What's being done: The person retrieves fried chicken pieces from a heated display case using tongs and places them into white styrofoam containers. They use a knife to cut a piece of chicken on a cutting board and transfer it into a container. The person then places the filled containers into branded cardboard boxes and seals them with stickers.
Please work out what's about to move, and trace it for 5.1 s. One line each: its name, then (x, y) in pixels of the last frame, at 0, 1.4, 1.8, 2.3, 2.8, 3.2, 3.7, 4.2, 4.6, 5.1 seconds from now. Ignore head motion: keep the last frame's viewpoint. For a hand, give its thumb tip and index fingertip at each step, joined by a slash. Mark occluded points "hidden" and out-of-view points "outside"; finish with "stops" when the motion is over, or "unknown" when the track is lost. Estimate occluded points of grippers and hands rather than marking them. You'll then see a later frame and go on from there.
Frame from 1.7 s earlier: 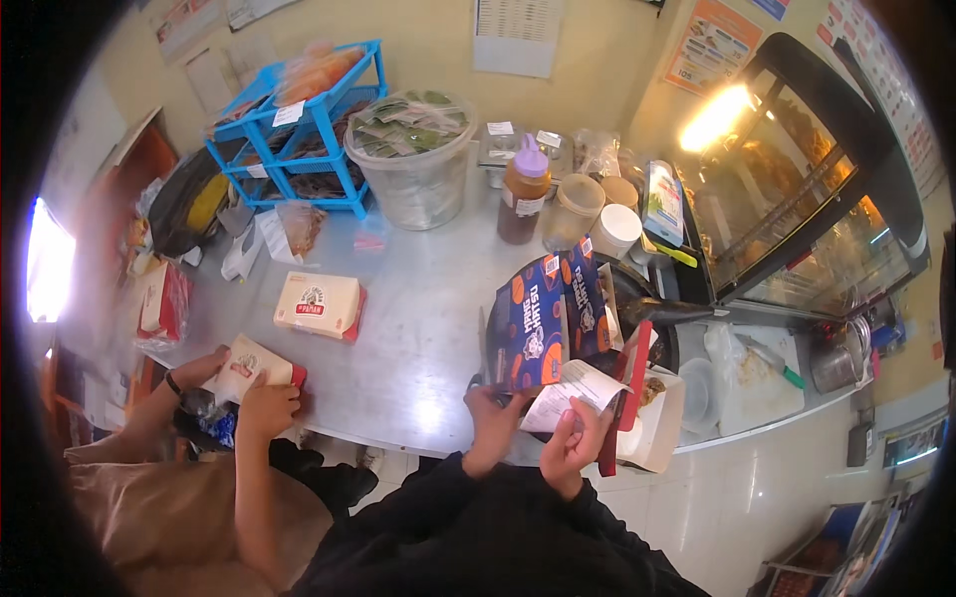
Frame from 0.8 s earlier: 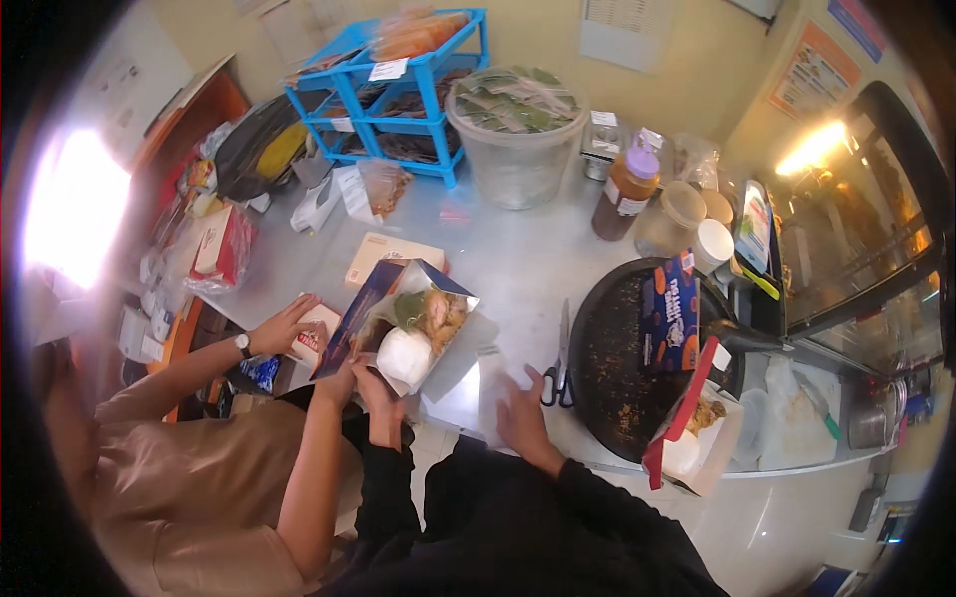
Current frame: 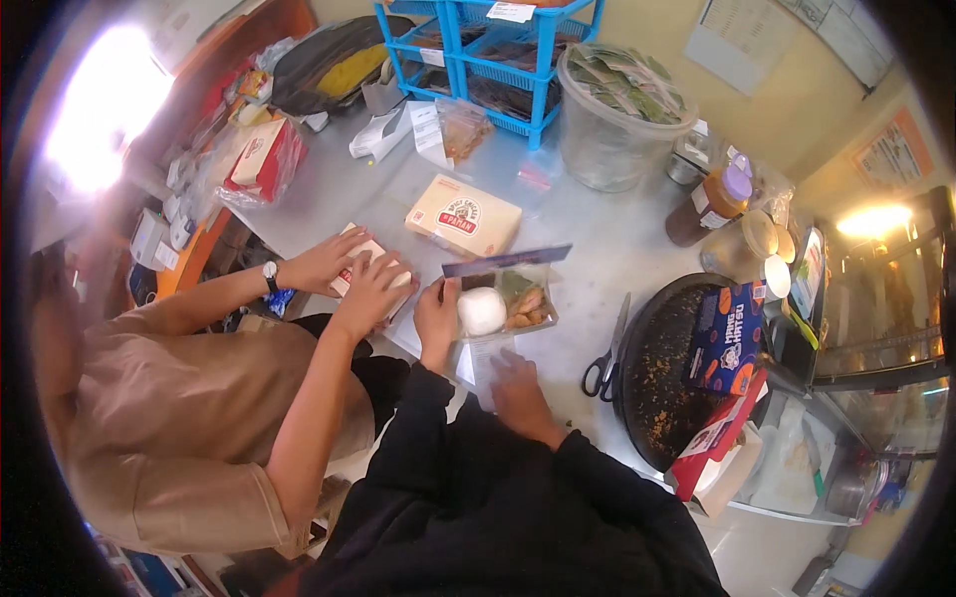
left hand: (452, 279)/(451, 286) (454, 280)/(441, 252) (448, 295)/(448, 277) (446, 322)/(451, 312) (471, 294)/(458, 268) (456, 281)/(450, 258) (488, 338)/(479, 290) (476, 334)/(458, 309) (496, 366)/(504, 331) (497, 368)/(505, 335)
right hand: (495, 384)/(495, 368) (567, 276)/(563, 254) (565, 285)/(562, 272) (572, 319)/(560, 292) (522, 340)/(529, 317) (520, 339)/(526, 318) (527, 335)/(533, 315) (519, 333)/(528, 318) (518, 334)/(528, 318) (520, 334)/(523, 324)

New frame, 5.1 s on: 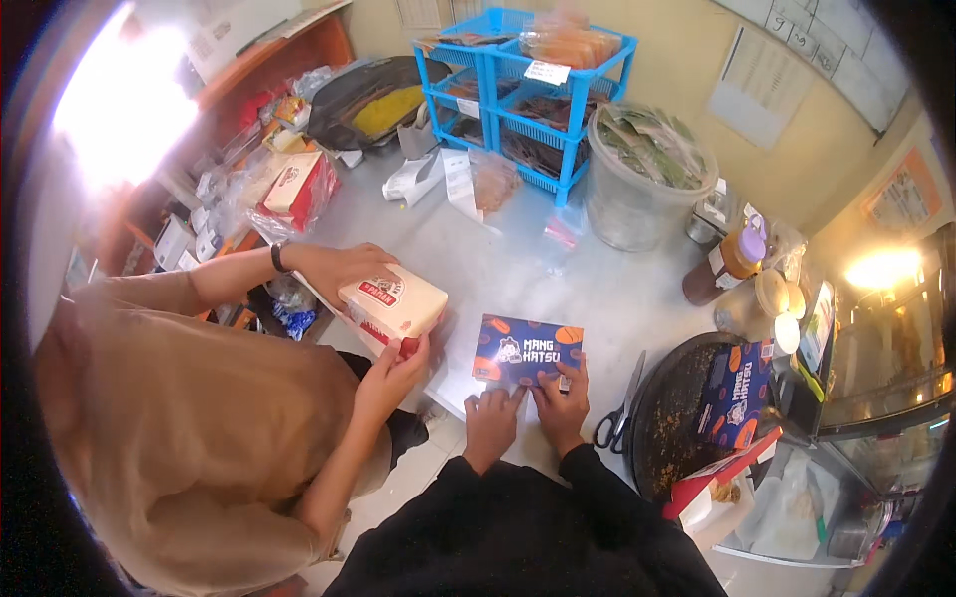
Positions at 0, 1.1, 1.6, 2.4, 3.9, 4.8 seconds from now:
blue Mang Katsu food box: (527, 352) (520, 341) (498, 247) (502, 263) stops
blue Mang Katsu food box: (736, 393) (736, 393) (736, 393) (735, 390) (519, 362) (519, 356)
white paper receipt: (518, 406) (481, 393) (478, 300) stops
left hand: (512, 415)/(523, 384) (521, 416)/(522, 388) (487, 332)/(496, 304) (710, 450)/(705, 406) (493, 343)/(475, 323) (475, 331)/(470, 316)
right hand: (537, 384)/(541, 374) (543, 379)/(528, 316) (504, 285)/(509, 234) (798, 382)/(797, 360) (562, 390)/(580, 379) (572, 351)/(576, 332)

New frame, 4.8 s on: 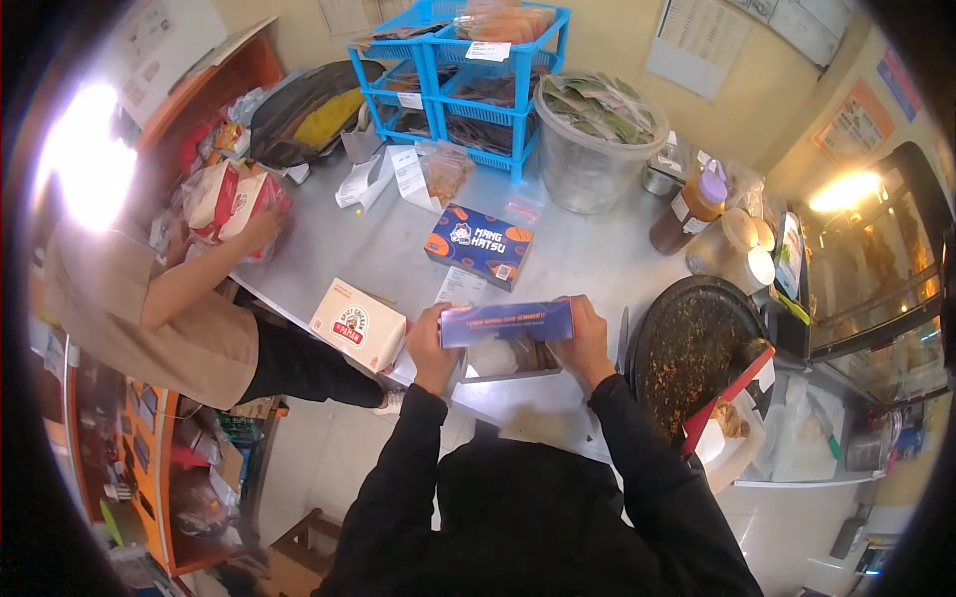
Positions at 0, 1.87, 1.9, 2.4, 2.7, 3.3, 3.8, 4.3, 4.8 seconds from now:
blue Mang Katsu food box: (506, 337) (509, 334) (508, 334) (507, 335) (511, 337) (480, 222) (495, 244) (540, 359) (518, 375)
left hand: (456, 321)/(449, 307) (484, 391)/(495, 366) (484, 390)/(496, 366) (467, 380)/(466, 361) (475, 352)/(460, 336) (439, 226)/(432, 214) (453, 252)/(443, 235) (501, 372)/(495, 341) (473, 382)/(469, 344)
right hand: (556, 322)/(557, 302) (513, 368)/(517, 356) (513, 369)/(516, 358) (512, 369)/(509, 360) (548, 361)/(558, 349) (518, 246)/(530, 235) (534, 268)/(547, 258) (582, 383)/(587, 364) (549, 388)/(567, 364)

